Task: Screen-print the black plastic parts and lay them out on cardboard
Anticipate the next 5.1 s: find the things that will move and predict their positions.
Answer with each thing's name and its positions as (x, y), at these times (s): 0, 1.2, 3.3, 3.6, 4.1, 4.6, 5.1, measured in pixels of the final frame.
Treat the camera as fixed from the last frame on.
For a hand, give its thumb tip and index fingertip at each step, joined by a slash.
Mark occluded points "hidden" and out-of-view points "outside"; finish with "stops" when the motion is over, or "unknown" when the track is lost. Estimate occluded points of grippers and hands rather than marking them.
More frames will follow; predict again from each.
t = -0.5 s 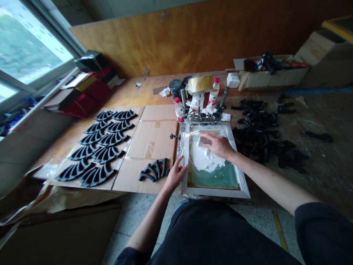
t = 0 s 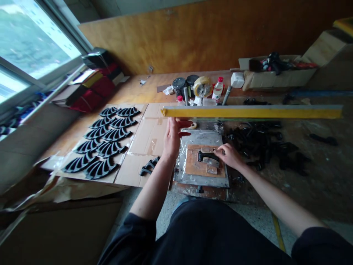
aluminium screen-printing frame with yellow edge: (232, 113) (224, 122) (224, 122) (224, 122) (224, 122) (224, 122) (213, 157)
fan-shaped bunch of black plastic parts: (151, 166) (139, 153) (147, 107) stops
curved black plastic handle: (145, 171) (135, 154) hidden hidden hidden hidden hidden
curved black plastic handle: (207, 155) (135, 157) hidden hidden hidden hidden hidden
curved black plastic handle: hidden hidden hidden hidden (249, 156) (206, 155) hidden
left hand: (171, 120)/(183, 117) (142, 157)/(142, 163) (155, 129)/(153, 126) (157, 146)/(155, 141) (161, 170)/(158, 167) (166, 128)/(172, 127) (186, 154)/(185, 148)
right hand: (219, 149)/(221, 150) (151, 169)/(154, 165) (160, 161)/(160, 159) (221, 151)/(215, 149) (244, 159)/(243, 156) (207, 159)/(201, 156) (231, 133)/(234, 124)

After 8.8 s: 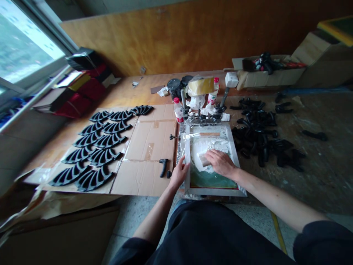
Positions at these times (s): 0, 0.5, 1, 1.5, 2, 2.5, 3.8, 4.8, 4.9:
aluminium screen-printing frame with yellow edge: (211, 158) (212, 158) (223, 152) (225, 123) (225, 123) (225, 123) (212, 158) (220, 156) (222, 149)
small ink-covered squeegee: (205, 160) (206, 170) (206, 110) (206, 110) (206, 110) (206, 110) (205, 155) (207, 108) (207, 108)
curved black plastic handle: hidden hidden hidden (200, 164) (157, 166) stops
curved black plastic handle: hidden hidden hidden hidden hidden (245, 151) hidden hidden (209, 158)
left hand: (189, 163)/(186, 156) (189, 163)/(185, 157) (175, 142)/(185, 142) (204, 162)/(207, 166) (157, 169)/(156, 169) (157, 164)/(157, 164) (189, 162)/(186, 156) (176, 144)/(185, 144) unknown
right hand: (211, 159)/(207, 161) (211, 167)/(205, 166) (242, 119)/(240, 117) (208, 163)/(209, 166) (253, 154)/(248, 155) (246, 154)/(245, 152) (210, 157)/(207, 158) (238, 121)/(235, 118) unknown

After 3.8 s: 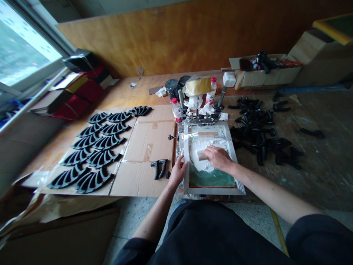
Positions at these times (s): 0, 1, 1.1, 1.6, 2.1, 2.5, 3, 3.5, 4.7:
aluminium screen-printing frame with yellow edge: (210, 158) (218, 156) (219, 149) (225, 122) (225, 122) (226, 117) (211, 158) (210, 158) (225, 122)
small ink-covered squeegee: (203, 155) (204, 108) (204, 108) (204, 108) (204, 108) (204, 108) (204, 108) (208, 170) (205, 122)
curved black plastic handle: hidden hidden (208, 158) (184, 165) (150, 171) (150, 172) stops
curved black plastic handle: hidden hidden hidden hidden (247, 146) (203, 159) hidden hidden (205, 158)
left hand: (188, 162)/(185, 156) (174, 144)/(183, 145) unknown
right hand: (208, 157)/(205, 158) (235, 121)/(232, 118) unknown

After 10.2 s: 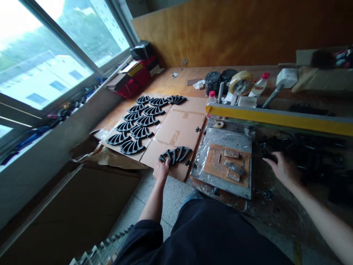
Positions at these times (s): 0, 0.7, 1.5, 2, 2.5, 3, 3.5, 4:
curved black plastic handle: (187, 153) (187, 153) (182, 149) (183, 148) (183, 119) (179, 108) stops
curved black plastic handle: (181, 153) (181, 153) (175, 147) (176, 146) (178, 116) (174, 106) stops
curved black plastic handle: (176, 154) (176, 154) (170, 147) (170, 144) (173, 113) (171, 104) (172, 107) (172, 107)
curved black plastic handle: (170, 155) (170, 155) (163, 146) (163, 145) (168, 112) (167, 104) (170, 107) (170, 107)
curved black plastic handle: (164, 158) (162, 158) (161, 150) (161, 149) (165, 114) (163, 106) (167, 107) (167, 107)
curved black plastic handle: (269, 155) (251, 158) (232, 161) stops
left hand: (169, 159)/(164, 161) (173, 156)/(168, 158) (169, 153)/(169, 154) (178, 158)/(177, 151) (176, 126)/(177, 120) (174, 114)/(172, 109) (175, 134)/(174, 132) (177, 151)/(173, 150)
right hand: (262, 159)/(264, 156) (216, 160)/(213, 160) (177, 154)/(181, 152) (177, 155)/(179, 152) (180, 169)/(179, 157) (180, 168)/(178, 158) (195, 163)/(194, 159) (278, 141)/(279, 134)

